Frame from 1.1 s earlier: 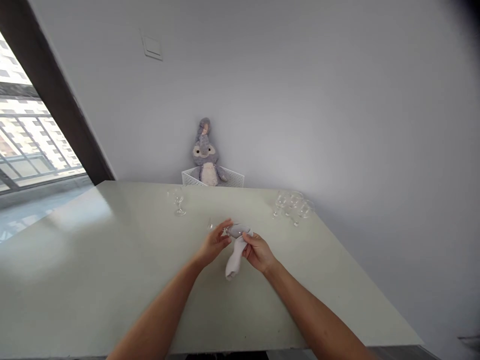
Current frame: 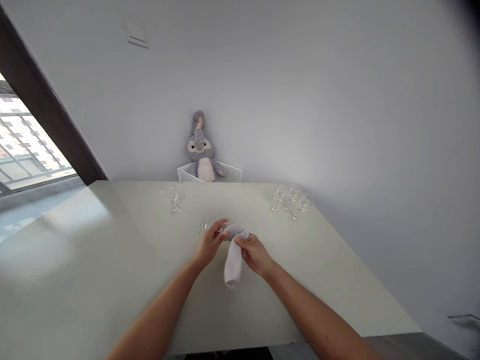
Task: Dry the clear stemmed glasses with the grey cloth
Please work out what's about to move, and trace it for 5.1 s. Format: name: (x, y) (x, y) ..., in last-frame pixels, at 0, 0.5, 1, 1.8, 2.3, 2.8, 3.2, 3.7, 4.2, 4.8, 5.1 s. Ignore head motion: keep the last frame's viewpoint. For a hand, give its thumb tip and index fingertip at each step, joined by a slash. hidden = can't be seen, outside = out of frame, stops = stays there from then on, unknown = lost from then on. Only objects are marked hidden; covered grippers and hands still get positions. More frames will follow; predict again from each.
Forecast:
grey cloth: (234, 256) (229, 257) (229, 257) (234, 247) (241, 237) (237, 227) (244, 242) (240, 229) (227, 238) (223, 241) (215, 266)
clear stemmed glass: (222, 231) (221, 232) (221, 232) (231, 230) (231, 228) (233, 233) (240, 229) (236, 224) (217, 233) (199, 217) (216, 231)
left hand: (226, 231)/(229, 222) (226, 231)/(228, 223) (227, 232)/(228, 221) (225, 233)/(226, 223) (224, 234)/(222, 235) (228, 242)/(225, 244) (233, 239)/(232, 236) (236, 241)/(239, 238) (218, 224)/(214, 223) (197, 216)/(195, 213) (224, 233)/(210, 217)
right hand: (236, 238)/(230, 237) (232, 245)/(228, 244) (232, 242)/(228, 241) (236, 235)/(238, 242) (244, 233)/(242, 233) (236, 238)/(230, 231) (254, 219)/(249, 224) (239, 233)/(237, 231) (233, 247)/(225, 242) (221, 258)/(221, 254) (236, 241)/(233, 234)

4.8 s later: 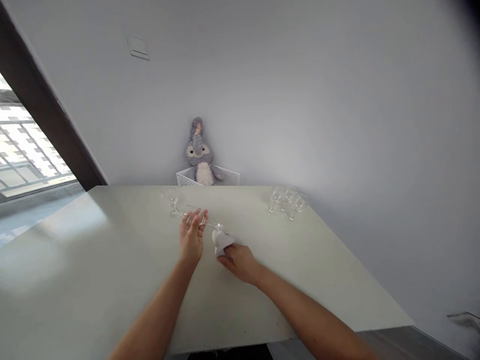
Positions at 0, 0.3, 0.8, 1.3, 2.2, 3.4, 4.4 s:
grey cloth: (222, 241) (215, 265) (215, 265) (215, 265) (204, 261) (232, 237) (230, 256)
clear stemmed glass: (199, 217) (215, 230) (273, 208) (282, 209) (278, 209) stops
clear stemmed glass: (173, 203) (173, 203) (173, 203) (173, 203) (172, 202) (220, 225) (226, 229)
left hand: (197, 217)/(195, 214) (223, 233)/(209, 218) (227, 233)/(217, 216) (204, 223)/(194, 216) (159, 205)/(170, 205) (227, 230)/(223, 219) (232, 233)/(230, 219)
right hand: (221, 258)/(221, 255) (235, 240)/(231, 234) (264, 217)/(264, 218) (281, 216)/(279, 214) (203, 309)/(198, 271) (232, 245)/(227, 236) (238, 236)/(233, 239)

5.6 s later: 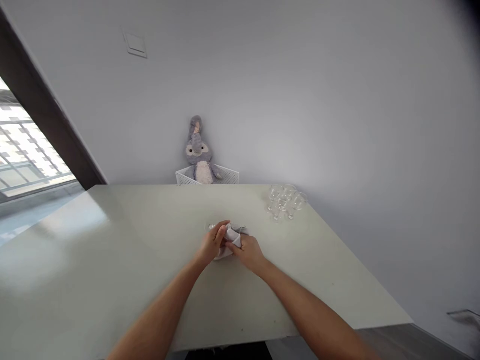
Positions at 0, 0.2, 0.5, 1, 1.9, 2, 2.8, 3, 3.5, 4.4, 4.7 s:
grey cloth: (230, 241) (234, 241) (242, 234) (240, 229) (236, 244) (240, 237) (237, 256) (239, 258) (228, 245) (231, 285) (231, 285)
clear stemmed glass: (228, 233) (229, 230) (232, 224) (236, 227) (238, 222) (243, 220) (224, 233) (224, 233) (214, 229) (261, 219) (297, 219)
left hand: (226, 228)/(231, 224) (228, 234)/(226, 223) (223, 233)/(222, 233) (225, 239)/(226, 243) (228, 243)/(233, 244) (230, 237)/(235, 238) (226, 230)/(228, 222) (225, 227)/(228, 222) (216, 225)/(210, 214) (247, 254)/(237, 223) (245, 257)/(245, 240)
right hand: (227, 245)/(230, 246) (238, 232)/(235, 234) (251, 218)/(246, 227) (237, 232)/(232, 227) (233, 232)/(234, 226) (238, 229)/(239, 226) (227, 246)/(227, 247) (228, 249)/(227, 247) (236, 229)/(227, 235) (249, 226)/(247, 225) (291, 226)/(289, 229)

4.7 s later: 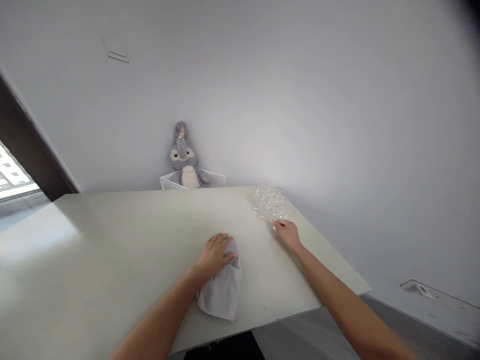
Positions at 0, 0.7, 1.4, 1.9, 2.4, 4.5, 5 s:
grey cloth: (223, 283) (223, 283) (221, 274) (271, 272) (250, 246) (219, 202) (144, 223)
left hand: (234, 254)/(233, 239) (219, 244)/(224, 232) (220, 231)/(220, 234) (218, 229)/(216, 225) (212, 228)/(213, 223) unknown
right hand: (274, 222)/(273, 225) (279, 223)/(279, 222) (239, 260)/(236, 256) (273, 251)/(272, 233) (240, 263)/(240, 245) (211, 211)/(213, 205) (130, 243)/(136, 227)

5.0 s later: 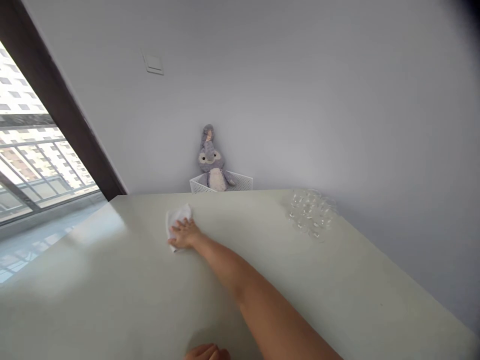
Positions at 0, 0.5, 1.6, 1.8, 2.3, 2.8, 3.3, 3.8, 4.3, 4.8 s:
grey cloth: (179, 225) (165, 297) (257, 307) stops
clear stemmed glass: (319, 223) (319, 223) (335, 228) (333, 231) (290, 237) (290, 237) (290, 237) (256, 235) (234, 232) (209, 224)
bunch of clear stemmed glasses: hidden hidden (304, 210) (304, 210) (304, 210) (303, 205) (272, 204) (257, 206) (243, 208) (228, 210)
right hand: (168, 244)/(172, 228) (175, 346)/(162, 313) (315, 231)/(315, 226) (312, 233)/(311, 230) (295, 236)/(291, 225) (293, 215)/(300, 204) (265, 215)/(269, 203) unknown

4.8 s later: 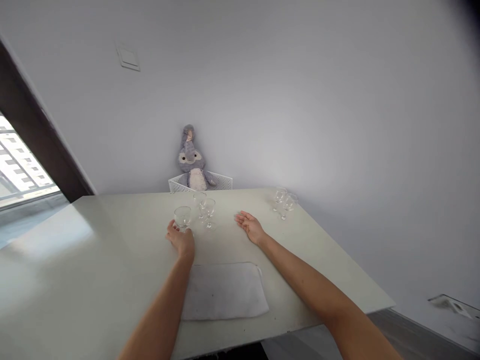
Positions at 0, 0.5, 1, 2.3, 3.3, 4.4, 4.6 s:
clear stemmed glass: (182, 219) (177, 218) (177, 216) (152, 222) stops
bunch of clear stemmed glasses: (205, 208) (205, 206) (194, 207) (168, 219) stops
bunch of clear stemmed glasses: (284, 203) (284, 203) (284, 203) (284, 203) hidden hidden (182, 216)
left hand: (188, 230)/(176, 221) (182, 234)/(172, 226) (182, 231)/(170, 227) (157, 233)/(139, 227) (236, 264)/(244, 259) (191, 249)/(188, 250) (188, 250)/(185, 249)
right hand: (241, 220)/(239, 212) (202, 227)/(208, 206) (191, 227)/(194, 207) (304, 219)/(302, 220) unknown

